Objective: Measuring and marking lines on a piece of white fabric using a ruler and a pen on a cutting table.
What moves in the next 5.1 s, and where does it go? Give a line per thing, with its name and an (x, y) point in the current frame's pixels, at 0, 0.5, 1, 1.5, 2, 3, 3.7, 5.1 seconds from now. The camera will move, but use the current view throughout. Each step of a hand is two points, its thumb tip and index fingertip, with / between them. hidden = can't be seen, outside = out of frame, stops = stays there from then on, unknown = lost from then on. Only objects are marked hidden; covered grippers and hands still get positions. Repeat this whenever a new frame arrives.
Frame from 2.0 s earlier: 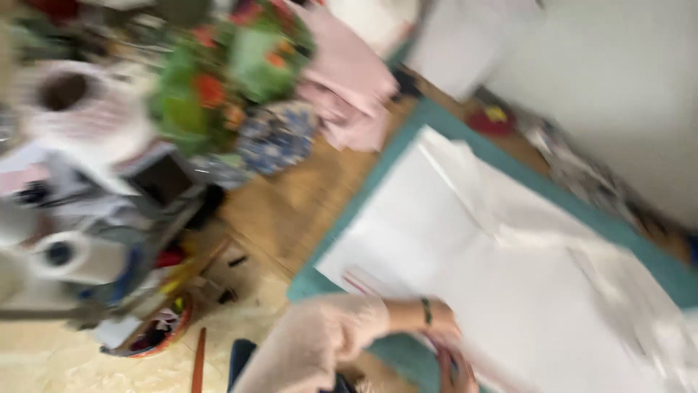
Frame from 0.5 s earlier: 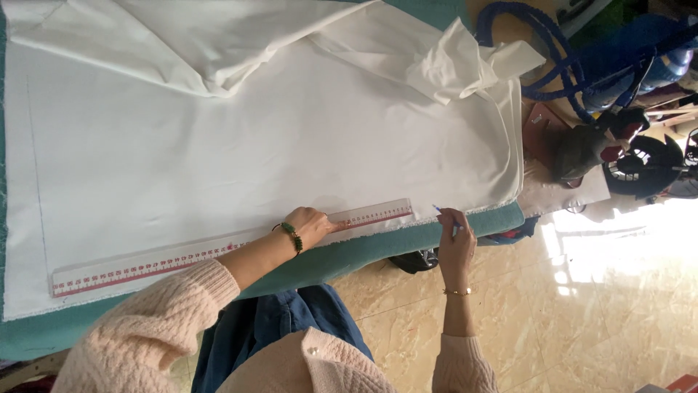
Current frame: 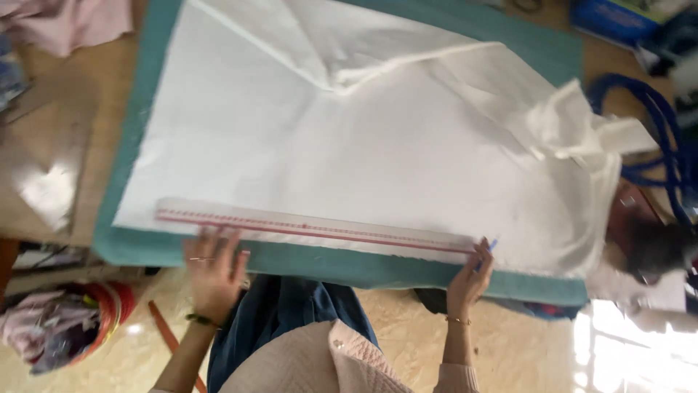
thin blue pen: (486, 253) (495, 267) (493, 257) (487, 259) (487, 256) (498, 255) (412, 211) (294, 216)
left hand: (257, 255)/(257, 236) (306, 253)/(303, 230) (175, 237)/(146, 217) (167, 238)/(162, 217) (170, 236)/(160, 214) (175, 234)/(163, 211) (177, 243)/(154, 218) (196, 244)/(188, 217)
right hand: (476, 255)/(474, 245) (505, 272)/(495, 258) (488, 260)/(484, 252) (486, 266)/(480, 257) (486, 264)/(481, 252) (491, 265)/(484, 252) (425, 235)/(413, 224) (272, 233)/(278, 225)

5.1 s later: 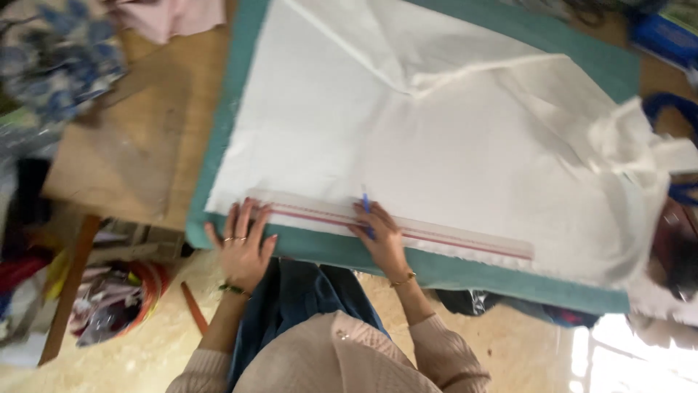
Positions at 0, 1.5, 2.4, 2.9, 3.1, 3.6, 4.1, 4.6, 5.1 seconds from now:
long clear ruler with red markings: (384, 226) (335, 219) (373, 225) (366, 232) (375, 229) (378, 224) (381, 218) (384, 220) (377, 223)
thin blue pen: (368, 212) (334, 194) (263, 185) (265, 185) (289, 172) (369, 200) (370, 197) (372, 197) (288, 185)
left hand: (275, 233)/(266, 207) (300, 224)/(279, 207) (315, 246)/(302, 208) (313, 250)/(302, 211) (311, 250)/(302, 212) (309, 250)/(303, 212) (312, 253)/(309, 209) (312, 252)/(307, 209) (324, 239)/(305, 211)
right hand: (345, 227)/(353, 220) (339, 205)/(335, 196) (274, 179)/(268, 179) (270, 180)/(265, 181) (291, 186)/(277, 180) (349, 225)/(361, 220) (356, 222)/(363, 206) (356, 224)/(363, 215) (307, 179)/(293, 182)

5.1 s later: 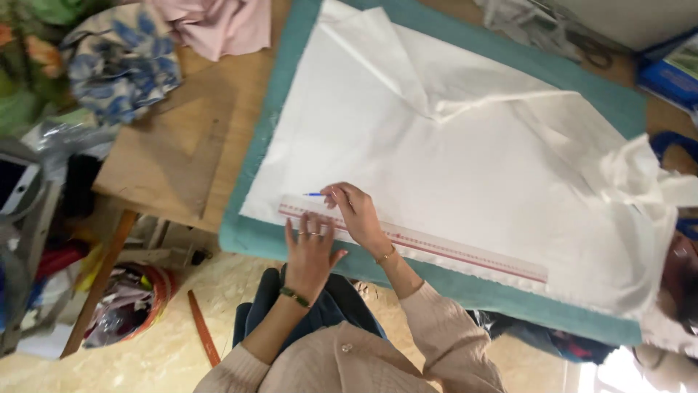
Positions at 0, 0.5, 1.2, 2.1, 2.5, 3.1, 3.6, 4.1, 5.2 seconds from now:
long clear ruler with red markings: (399, 237) (396, 236) (406, 237) (403, 238) (388, 237) (389, 235) (390, 224) (393, 232) (397, 236)
thin blue pen: (320, 194) (296, 190) (444, 228) (312, 188) (299, 190) (383, 209) (415, 218) (493, 241) (591, 296)
left hand: (347, 249)/(330, 220) (350, 260)/(340, 220) (411, 268)/(401, 239) (359, 247)/(338, 219) (363, 260)/(343, 219) (365, 257)/(350, 218) (422, 260)/(406, 234) (474, 289)/(456, 259) (447, 256)/(445, 242)
right hand: (338, 189)/(324, 192) (302, 181)/(297, 190) (447, 219)/(443, 230) (319, 181)/(309, 183) (303, 184)/(295, 188) (386, 202)/(379, 207) (428, 210)/(420, 216) (505, 236)/(492, 240) (605, 280)/(581, 286)

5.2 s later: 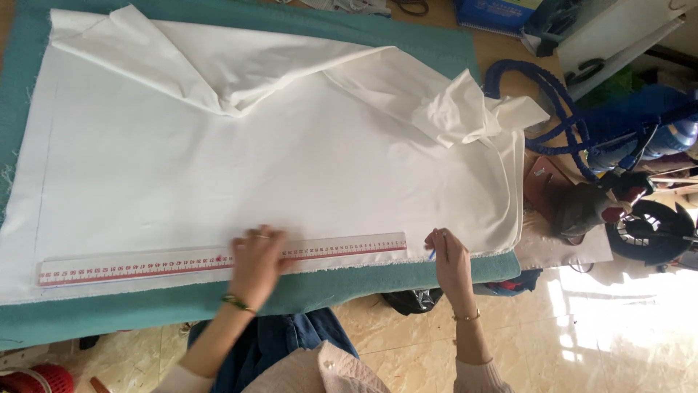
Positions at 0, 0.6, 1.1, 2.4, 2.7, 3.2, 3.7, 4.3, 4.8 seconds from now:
long clear ruler with red markings: (221, 259) (229, 331) (185, 339) outside stops
thin blue pen: (433, 252) (396, 247) (360, 242) outside outside outside outside hidden hidden
left hand: (293, 258)/(287, 244) (294, 328)/(290, 321) (277, 334)/(269, 308) outside outside outside outside outside outside
right hand: (438, 232)/(425, 244) (416, 267)/(402, 262) (393, 233)/(383, 239) outside outside outside outside outside outside

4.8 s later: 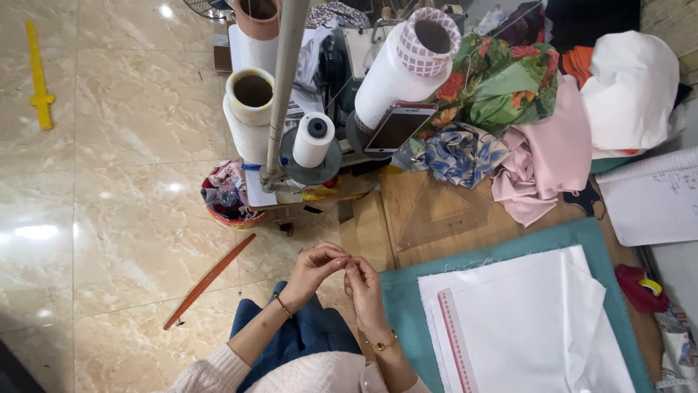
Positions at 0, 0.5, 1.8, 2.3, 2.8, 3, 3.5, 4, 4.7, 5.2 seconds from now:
long clear ruler with red markings: (457, 345) (457, 345) (457, 345) (457, 345) (457, 345) outside outside outside outside outside
left hand: (343, 260)/(348, 258) (322, 264)/(324, 259) (303, 176)/(312, 173) (318, 192)/(317, 188) (411, 366)/(420, 364) outside outside/(471, 373) outside/(468, 372) (442, 386)/(456, 354) (441, 390)/(458, 359)
right hand: (350, 262)/(342, 265) (330, 268)/(322, 271) (352, 291)/(343, 279) (362, 346)/(361, 333) (417, 388)/(418, 380) outside outside outside outside outside

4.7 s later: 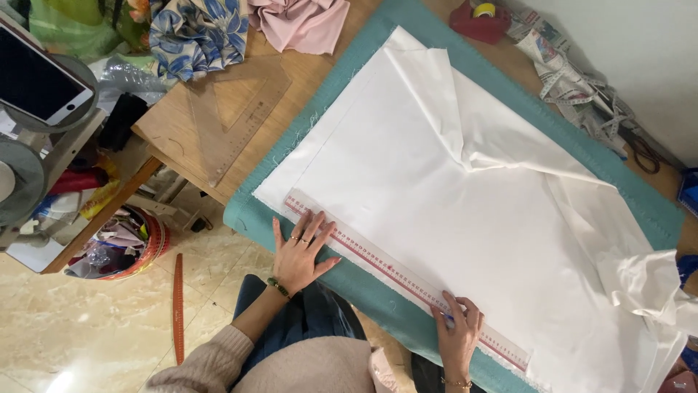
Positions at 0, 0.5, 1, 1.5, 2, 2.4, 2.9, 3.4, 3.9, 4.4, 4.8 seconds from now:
long clear ruler with red markings: (390, 267) (391, 263) (402, 270) (403, 271) (403, 271) (405, 271) (396, 269) stops
thin blue pen: (447, 319) (447, 325) (443, 332) (448, 333) (445, 330) (444, 327) (439, 328) (439, 325) (440, 329) (446, 334) (446, 333)
left hand: (340, 258)/(334, 223) (341, 262)/(336, 227) (334, 256)/(326, 224) (332, 255)/(322, 222) (334, 256)/(327, 224) (337, 257)/(330, 224) (335, 259)/(334, 228) (336, 257)/(332, 227) (335, 259)/(333, 227) (322, 258)/(314, 227) (323, 256)/(312, 225)
right hand: (433, 308)/(443, 293) (439, 312)/(448, 300) (446, 321)/(455, 308) (449, 321)/(456, 307) (446, 322)/(455, 305) (443, 322)/(454, 306) (441, 323)/(448, 308) (442, 323)/(450, 307) (445, 322)/(452, 307) (452, 324)/(457, 310) (450, 323)/(456, 307)

